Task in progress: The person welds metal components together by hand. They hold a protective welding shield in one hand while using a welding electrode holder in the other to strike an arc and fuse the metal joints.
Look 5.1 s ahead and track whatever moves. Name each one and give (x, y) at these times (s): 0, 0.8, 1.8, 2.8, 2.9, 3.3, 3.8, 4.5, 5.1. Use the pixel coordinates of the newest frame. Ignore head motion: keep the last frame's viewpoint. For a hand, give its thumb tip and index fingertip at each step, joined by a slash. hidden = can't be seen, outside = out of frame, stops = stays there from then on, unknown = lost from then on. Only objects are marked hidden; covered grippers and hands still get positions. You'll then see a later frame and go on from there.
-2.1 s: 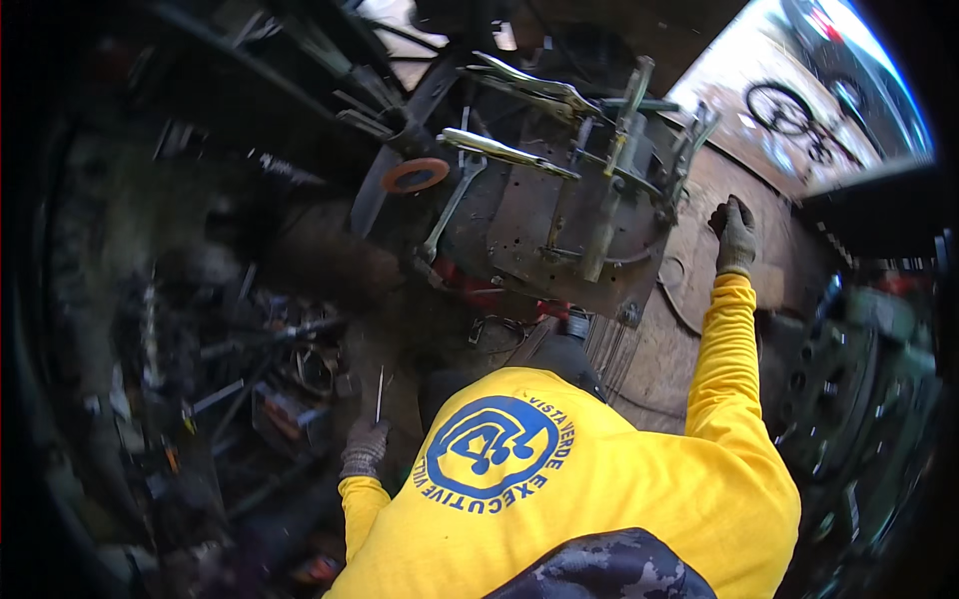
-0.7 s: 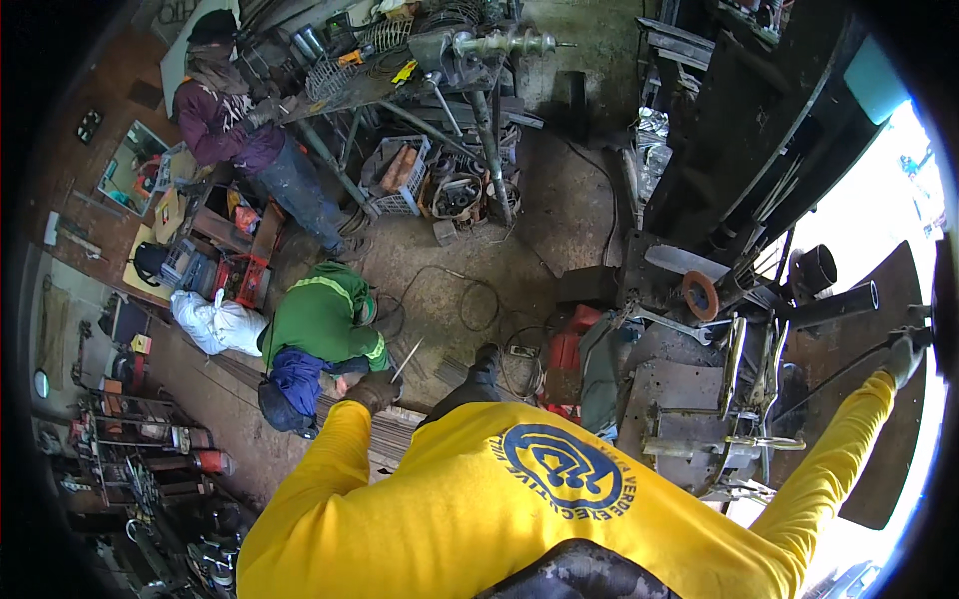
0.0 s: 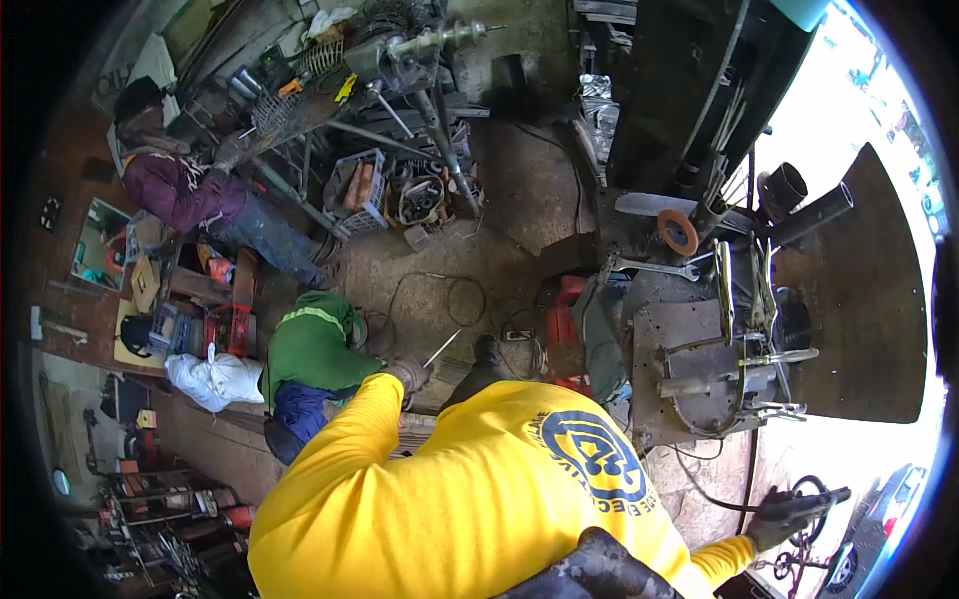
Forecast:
welding electrode holder: (806, 503) (741, 463) (729, 380) (555, 251) (520, 233) (458, 196) (464, 191) (475, 189) (487, 189)
thin welding rod: (441, 349) (443, 351) (463, 348) (433, 179) (413, 169) (391, 148) (397, 138) (409, 135) (361, 114)
left hand: (431, 368)/(425, 373) (435, 372)/(431, 368) (457, 371)/(452, 372) (424, 183)/(433, 176) (407, 172)/(417, 163) (383, 150)/(393, 138) (393, 140)/(398, 128) (405, 138)/(410, 123) (415, 134)/(422, 107)
right hand: (803, 504)/(806, 491) (701, 510)/(716, 467) (687, 420)/(721, 396) (511, 301)/(538, 276) (477, 285)/(505, 256) (415, 246)/(441, 227) (428, 237)/(454, 220) (443, 236)/(465, 218) (464, 225)/(487, 210)

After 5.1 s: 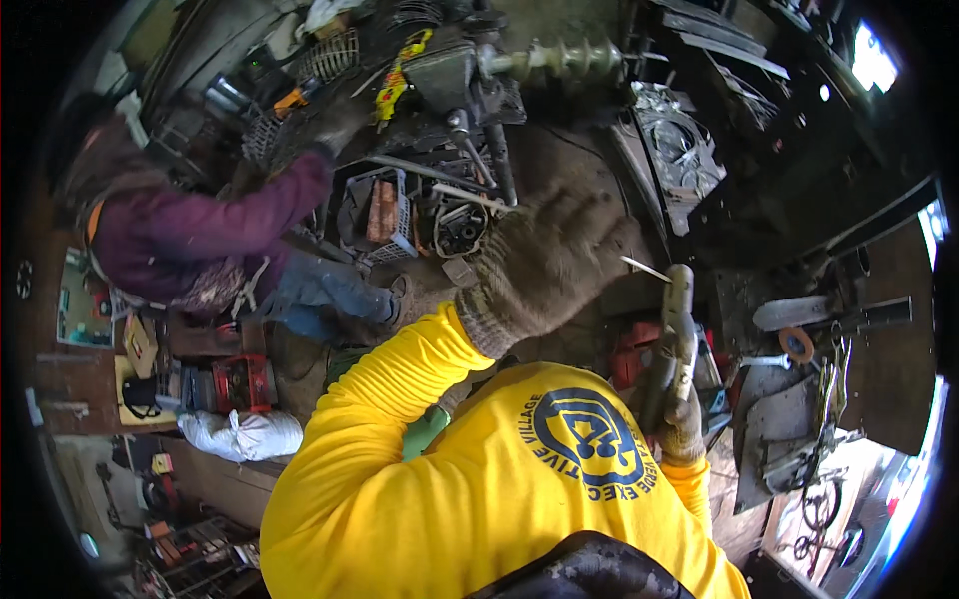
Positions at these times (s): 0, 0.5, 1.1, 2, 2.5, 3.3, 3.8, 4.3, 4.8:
welding electrode holder: (677, 337) (731, 330) (717, 249) (707, 217) (712, 262) (687, 270) (685, 208) (737, 229) (730, 216)
thin welding rod: (502, 207) (688, 147) (723, 69) (722, 63) (759, 87) (753, 96) (711, 89) (687, 102) (650, 110)
handheld welding shield: hidden hidden hidden outside outside outside outside (348, 31) (430, 53)
left hand: (608, 265)/(630, 229) (508, 212)/(510, 188) (420, 98)/(416, 76) outside outside outside (280, 21)/(264, 15) (292, 53)/(289, 49) (354, 70)/(350, 66)
right hand: (676, 404)/(661, 347) (722, 374)/(713, 322) (710, 290)/(693, 243) (693, 244)/(694, 210) (682, 293)/(685, 260) (657, 286)/(665, 262) (641, 231)/(670, 220) (717, 243)/(720, 238) (690, 252)/(714, 235)

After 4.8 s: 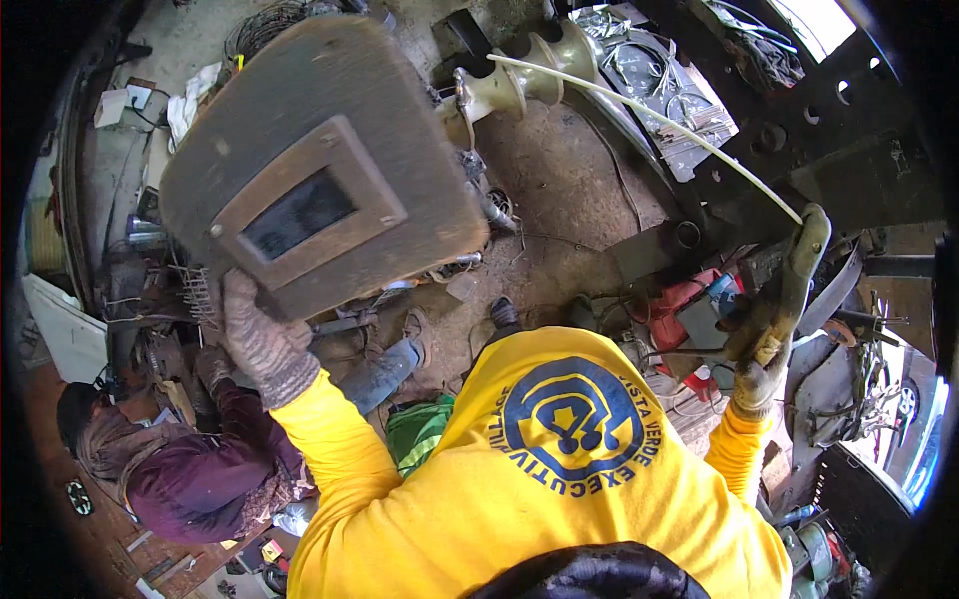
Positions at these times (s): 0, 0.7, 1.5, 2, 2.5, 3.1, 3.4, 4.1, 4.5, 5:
welding electrode holder: (788, 288) (778, 321) (776, 314) (806, 308) (793, 311) (784, 312) (776, 305) (768, 288) (783, 374) (722, 547)
thin welding rod: (662, 118) (649, 135) (654, 138) (712, 97) (696, 141) (649, 129) (648, 134) (634, 114) (827, 178) (789, 530)
handheld welding shield: (312, 180) (290, 156) (349, 159) (343, 169) (396, 152) (298, 132) (348, 131) (340, 161) (517, 294) (676, 509)
left hand: (235, 274)/(228, 251) (218, 249)/(228, 218) (246, 233)/(251, 199) (233, 238)/(243, 201) (276, 214)/(280, 176) (225, 230)/(222, 206) (238, 218)/(247, 189) (298, 220)/(270, 198) (406, 234)/(408, 186) (628, 419)/(653, 409)
right hand: (747, 371)/(765, 293) (720, 403)/(762, 316) (720, 401)/(766, 307) (751, 396)/(774, 311) (731, 400)/(766, 314) (725, 405)/(764, 312) (723, 399)/(760, 306) (708, 381)/(755, 308) (711, 441)/(762, 357) (686, 570)/(720, 513)

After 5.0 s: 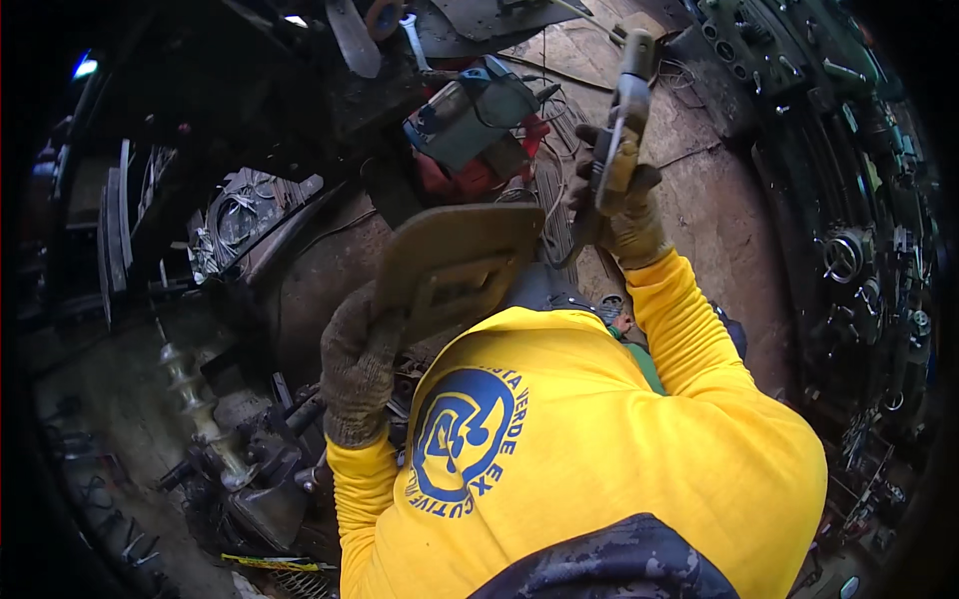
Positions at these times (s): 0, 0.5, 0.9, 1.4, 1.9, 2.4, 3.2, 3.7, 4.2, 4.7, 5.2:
welding electrode holder: (626, 117) (735, 145) (764, 164) (726, 171) (704, 174) (703, 176) (700, 177) (700, 176) stops
thin welding rod: (581, 13) (745, 80) (784, 104) (732, 110) (700, 114) (697, 115) (691, 116) stops
handheld welding shield: (457, 270) (659, 106) (715, 111) (695, 164) (682, 181) (681, 184) (675, 188) (672, 187) (670, 186) stops
left hand: (396, 320)/(390, 289) (624, 122)/(622, 102) (707, 103)/(688, 72) (548, 159)/(544, 154) (480, 64)/(477, 60) (472, 73)/(469, 71) stops
right hand: (657, 175)/(582, 129) (710, 149)/(698, 139) (731, 158)/(722, 150) (716, 174)/(694, 167) (693, 175)/(677, 167) (688, 175)/(673, 170) (683, 179)/(668, 174) (681, 177)/(668, 172) stops

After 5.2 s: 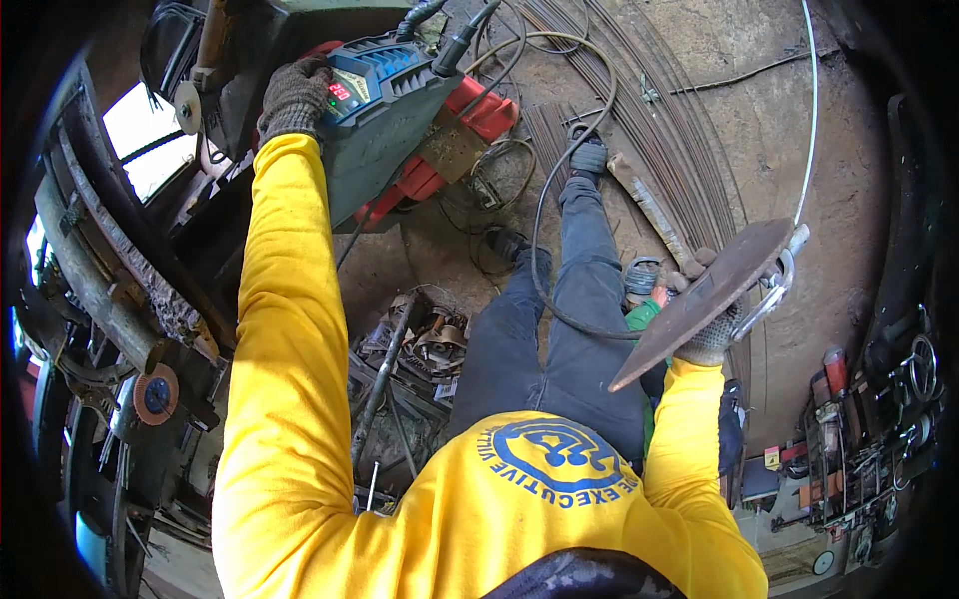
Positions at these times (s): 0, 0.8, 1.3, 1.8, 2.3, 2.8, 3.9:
welding electrode holder: (772, 288) (811, 422) (436, 591) (317, 533) (317, 508) (327, 460) (345, 485)
thin welding rod: (814, 109) hidden outside (275, 504) (327, 485) (326, 461) (364, 475)
handheld welding shield: (701, 302) (636, 439) (338, 508) (369, 484) (403, 481) (403, 487) (428, 493)
left hand: (325, 70)/(316, 60) (506, 574)/(570, 515) (358, 503)/(346, 491) (396, 492)/(387, 480) (425, 496)/(424, 482) (428, 506)/(421, 494) (451, 512)/(445, 499)
right hand: (742, 279)/(711, 253) (763, 409)/(763, 359) (421, 555)/(415, 556) (334, 530)/(317, 516) (341, 512)/(321, 491) (342, 465)/(326, 457) (353, 494)/(340, 478)

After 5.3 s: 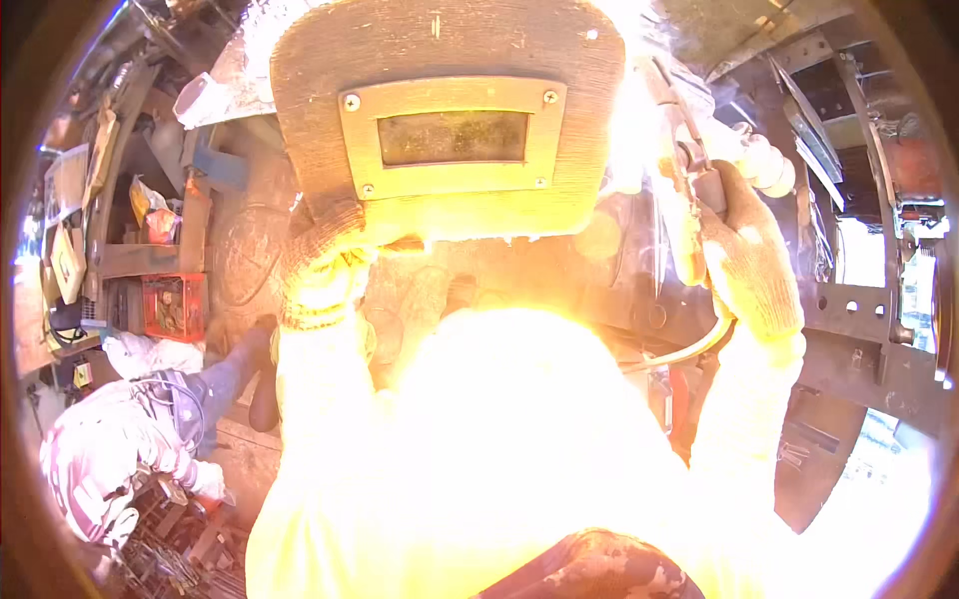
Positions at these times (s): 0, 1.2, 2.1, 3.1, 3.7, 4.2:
welding electrode holder: (682, 165) (753, 222) (685, 459) (536, 562) (490, 505) (472, 492)
thin welding rod: hidden (668, 43) (787, 414) (575, 579) (531, 517) (516, 497)
handheld welding shield: (447, 123) (440, 105) (720, 234) (561, 517) (515, 466) (494, 454)
left hand: (346, 217)/(351, 164) (347, 194)/(353, 175) (678, 224)/(687, 213) (636, 525)/(632, 519) (641, 456)/(643, 454) (657, 432)/(661, 430)
right hand: (691, 201)/(696, 163) (736, 261)/(752, 228) (663, 452)/(678, 457) (538, 556)/(548, 538) (502, 495)/(498, 488) (480, 480)/(484, 469)

